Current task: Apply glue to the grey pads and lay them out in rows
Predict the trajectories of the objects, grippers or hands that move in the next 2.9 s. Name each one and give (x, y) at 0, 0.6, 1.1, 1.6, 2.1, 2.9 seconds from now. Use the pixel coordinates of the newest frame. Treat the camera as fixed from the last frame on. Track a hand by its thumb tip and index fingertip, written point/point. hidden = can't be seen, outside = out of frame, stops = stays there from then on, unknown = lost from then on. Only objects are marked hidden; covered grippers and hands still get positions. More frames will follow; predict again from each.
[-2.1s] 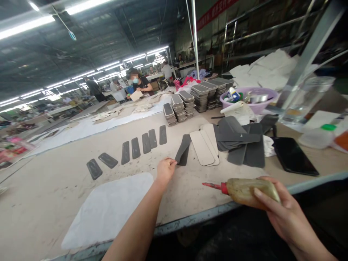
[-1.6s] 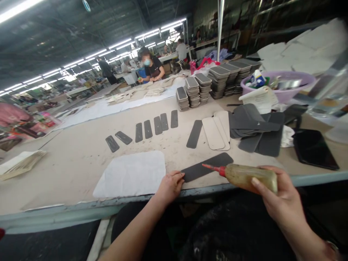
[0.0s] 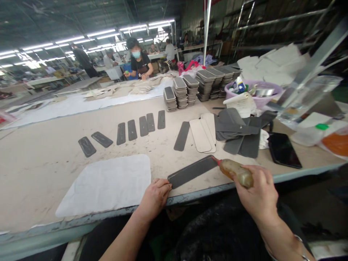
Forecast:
glue bottle with red nozzle: (235, 173) (196, 190) (217, 191) (224, 186) (237, 175) (239, 180)
right hand: (236, 175)/(243, 167) (198, 193)/(202, 183) (219, 195)/(223, 185) (224, 189)/(231, 180) (238, 177)/(246, 170) (237, 180)/(245, 173)

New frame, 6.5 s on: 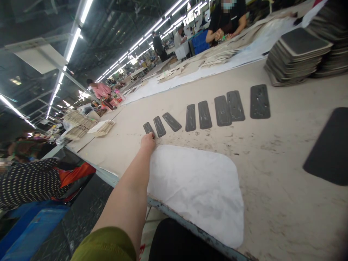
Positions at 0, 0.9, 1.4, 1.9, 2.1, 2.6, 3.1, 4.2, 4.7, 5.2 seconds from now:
long grey pad: (330, 147) (330, 147) outside outside outside outside outside outside outside outside
left hand: (151, 140)/(153, 137) (288, 153)/(281, 146) (337, 177)/(335, 174) outside outside outside outside outside outside outside

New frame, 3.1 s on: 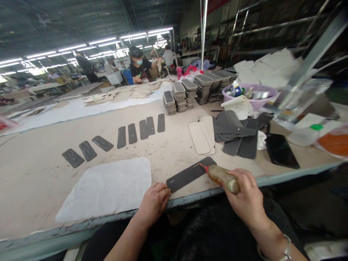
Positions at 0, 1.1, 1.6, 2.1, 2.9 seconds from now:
glue bottle with red nozzle: (222, 178) (196, 198) (228, 187) (208, 190) (237, 171)
right hand: (225, 181)/(228, 173) (197, 201)/(199, 190) (229, 191)/(233, 182) (216, 193)/(215, 184) (236, 171)/(244, 165)

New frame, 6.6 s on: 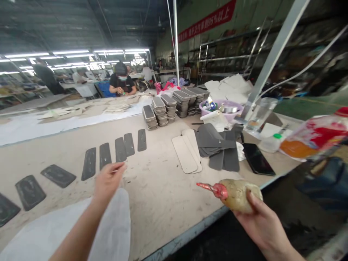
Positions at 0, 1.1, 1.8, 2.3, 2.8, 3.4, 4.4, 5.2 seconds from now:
glue bottle with red nozzle: (237, 196) (256, 194) (243, 203) (229, 204) (215, 204) (192, 194) (194, 198) (194, 248)
long grey pad: (217, 144) (212, 140) (179, 209) (179, 210) (181, 206) (175, 222) (177, 225) (180, 208)
right hand: (248, 192)/(240, 183) (273, 190)/(262, 187) (255, 201)/(246, 188) unknown

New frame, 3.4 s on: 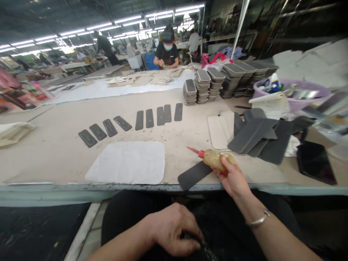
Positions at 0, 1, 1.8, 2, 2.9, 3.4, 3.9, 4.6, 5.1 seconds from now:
glue bottle with red nozzle: (217, 160) (218, 163) (210, 188) (208, 187) (240, 176) (237, 177) (206, 186) (230, 192) (248, 185)
long grey pad: (197, 173) (198, 176) (202, 168) stops
left hand: (195, 237)/(202, 233) (185, 193)/(186, 191) (180, 187)/(181, 188) (181, 187)/(182, 188) (181, 185)/(184, 184) stops
right hand: (222, 158)/(221, 155) (224, 160)/(224, 157) (214, 191)/(218, 181) (210, 190)/(215, 181) (242, 179)/(248, 172) (237, 178)/(246, 173) (208, 188)/(212, 181) (232, 193)/(237, 187) (249, 188)/(256, 182)

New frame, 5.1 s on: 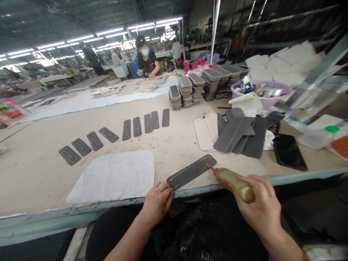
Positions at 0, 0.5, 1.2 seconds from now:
glue bottle with red nozzle: (233, 183) (231, 179) (236, 168)
right hand: (234, 187)/(239, 180) (229, 183)/(235, 176) (237, 169)/(245, 164)

